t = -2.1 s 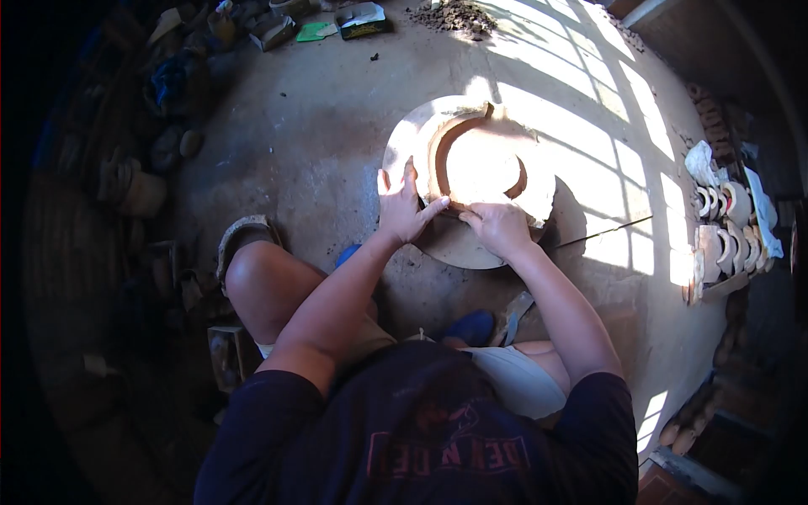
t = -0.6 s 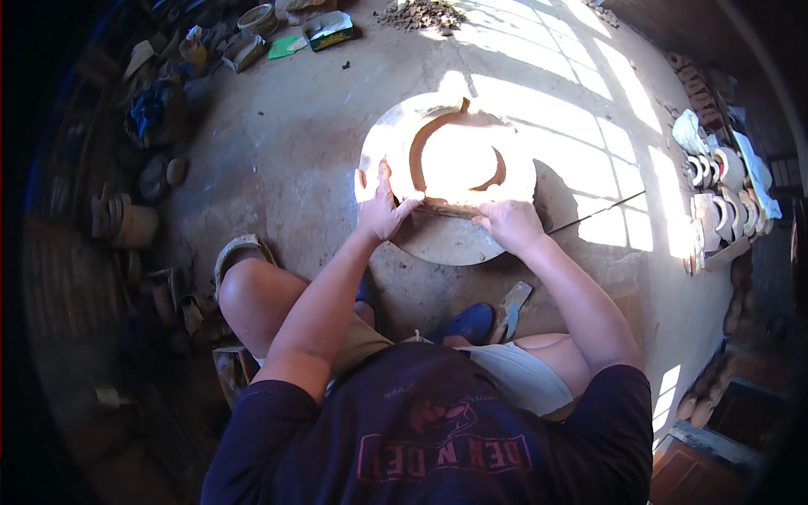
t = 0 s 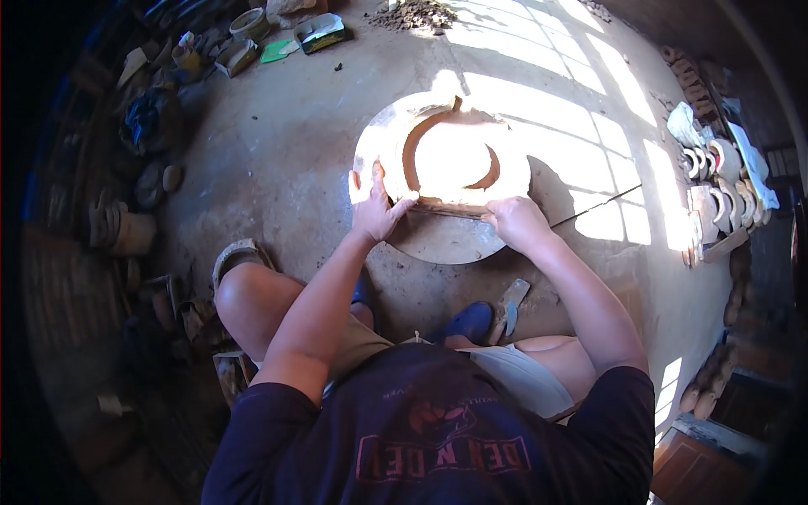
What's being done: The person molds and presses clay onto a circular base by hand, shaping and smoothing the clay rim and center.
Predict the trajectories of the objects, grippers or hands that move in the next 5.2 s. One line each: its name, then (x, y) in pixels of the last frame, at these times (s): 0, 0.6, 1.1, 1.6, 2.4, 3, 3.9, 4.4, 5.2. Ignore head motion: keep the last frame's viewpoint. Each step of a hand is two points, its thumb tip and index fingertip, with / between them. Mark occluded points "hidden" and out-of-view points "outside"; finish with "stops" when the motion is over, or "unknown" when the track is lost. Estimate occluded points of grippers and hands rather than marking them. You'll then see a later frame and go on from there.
round pottery turntable: (441, 179) (443, 180) (448, 180) (449, 178) (461, 187) (466, 185) (448, 179) stops
left hand: (417, 196)/(378, 159) (412, 203)/(379, 183) (431, 226)/(402, 209) (436, 221)/(396, 191) (443, 226)/(402, 178) (472, 249)/(429, 208) (410, 213)/(390, 211) (424, 229)/(396, 205) (434, 224)/(401, 205)
right hand: (486, 219)/(497, 218) (476, 235)/(485, 211) (454, 239)/(456, 208) (519, 186)/(515, 180) (455, 294)/(449, 296) (500, 298)/(495, 305) (473, 298)/(470, 294) (463, 298)/(459, 291) (467, 254)/(468, 256)

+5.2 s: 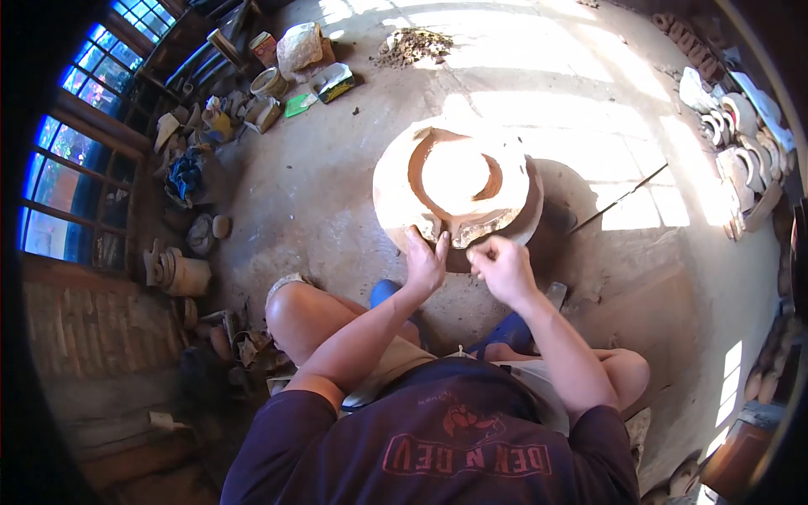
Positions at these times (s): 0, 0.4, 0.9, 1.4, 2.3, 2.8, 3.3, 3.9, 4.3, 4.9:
left hand: (447, 235)/(416, 224) (467, 246)/(441, 237) (459, 239)/(427, 227) (469, 255)/(467, 261) (600, 272)/(589, 267) (564, 321)/(561, 305) (539, 330)/(532, 309) (528, 338)/(512, 308) (507, 337)/(482, 306) (510, 324)/(495, 283)
right hand: (474, 255)/(476, 257) (466, 241)/(468, 233) (480, 249)/(479, 257) (659, 430)/(661, 423) outside outside outside outside (590, 492)/(590, 495) (619, 467)/(620, 468)

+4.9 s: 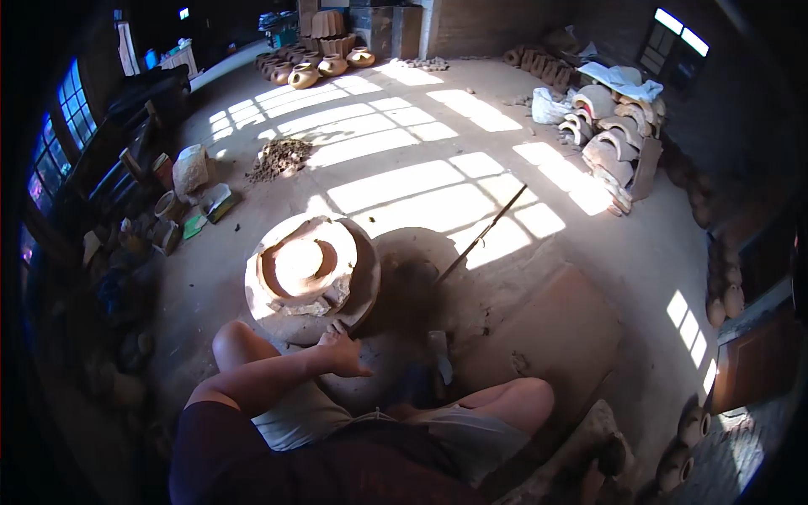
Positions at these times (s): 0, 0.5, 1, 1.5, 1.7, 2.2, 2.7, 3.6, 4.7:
small rolled clay coil: (591, 486) hidden hidden hidden hidden (274, 293) (282, 298) (238, 284) (263, 275)
left hand: (370, 371)/(351, 342) (399, 264)/(420, 273) (324, 278)/(329, 241) (243, 299)/(273, 235) (246, 307)/(269, 247) (251, 305)/(274, 269) (265, 301)/(261, 265) (221, 279)/(241, 256) (241, 268)/(228, 262)
right hand: (588, 462)/(592, 462) (376, 336)/(401, 305) (308, 298)/(328, 248) (279, 302)/(289, 249) (300, 271)/(298, 245) (280, 285)/(279, 258) (285, 270)/(279, 269) (242, 264)/(245, 252) (267, 277)/(269, 277)

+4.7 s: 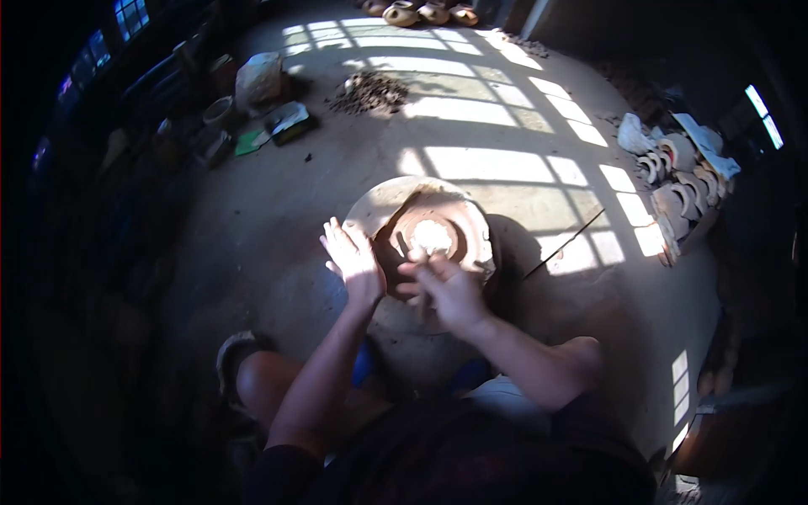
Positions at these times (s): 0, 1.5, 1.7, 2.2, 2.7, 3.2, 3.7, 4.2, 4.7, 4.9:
plaster mold lined with clay: (433, 240) (425, 244) (423, 242) stops
small rolled clay coil: (412, 263) (448, 215) (446, 212) (439, 211) (438, 206) (437, 208) (438, 204) (444, 211) stops
left hand: (366, 237)/(339, 222) (410, 321)/(380, 300) (431, 343)/(404, 325) (410, 320)/(375, 312) (399, 308)/(365, 298) (409, 316)/(377, 308) (413, 328)/(382, 320) (406, 331)/(380, 315) (409, 329)/(377, 310) (412, 328)/(383, 319)
right hand: (422, 269)/(414, 265) (441, 222)/(444, 221) (439, 220)/(441, 218) (434, 217)/(438, 215) (432, 215)/(437, 212) (432, 213)/(439, 211) (431, 213)/(437, 212) (435, 217)/(442, 215) stops

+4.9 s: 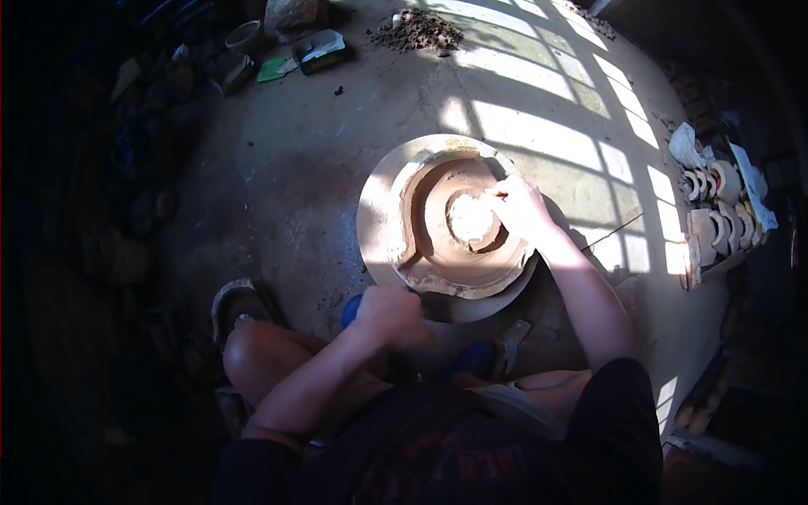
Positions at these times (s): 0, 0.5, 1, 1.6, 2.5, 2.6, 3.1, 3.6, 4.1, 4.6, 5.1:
left hand: (433, 330)/(400, 310) (422, 333)/(395, 306) (414, 320)/(389, 292) (416, 319)/(389, 292) (424, 320)/(401, 298) (427, 324)/(406, 300) (427, 312)/(406, 294) (407, 281)/(381, 258) (402, 262)/(372, 252) (401, 239)/(385, 227) (411, 261)/(397, 244)
right hand: (488, 199)/(492, 198) (483, 195)/(485, 194) (484, 197)/(488, 193) (480, 198)/(485, 197) (484, 196)/(488, 196) (485, 197)/(489, 197) (475, 194)/(480, 191) (482, 201)/(494, 198) (475, 192)/(477, 183) (491, 197)/(494, 194) (475, 206)/(473, 190)

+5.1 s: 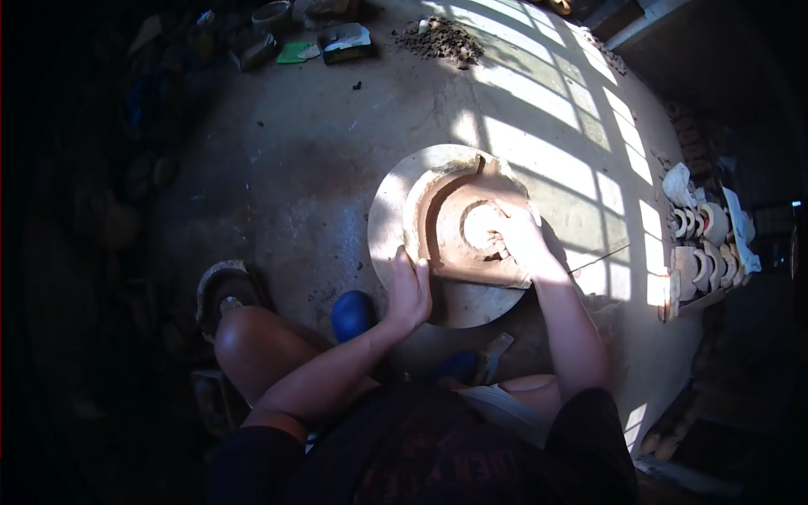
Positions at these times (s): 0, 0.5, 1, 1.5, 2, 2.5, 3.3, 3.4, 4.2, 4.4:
plaster mold lined with clay: (470, 225) (466, 229) (477, 227) (477, 227) (474, 231) (475, 229) (472, 224) (471, 223) (470, 241) (471, 241)
left hand: (423, 263)/(410, 245) (416, 251)/(407, 233) (463, 271)/(455, 263) (462, 274)/(461, 283) (408, 212)/(402, 210) (409, 219)/(404, 216) (411, 227)/(404, 222) (411, 227)/(403, 221) (407, 232)/(399, 225) (407, 233)/(406, 216)
right hand: (490, 218)/(489, 203) (470, 219)/(459, 213) (465, 274)/(461, 262) (464, 286)/(463, 277) (496, 209)/(495, 200) (497, 211)/(498, 202) (494, 222)/(496, 204) (491, 221)/(494, 201) (464, 244)/(448, 219) (466, 240)/(448, 219)

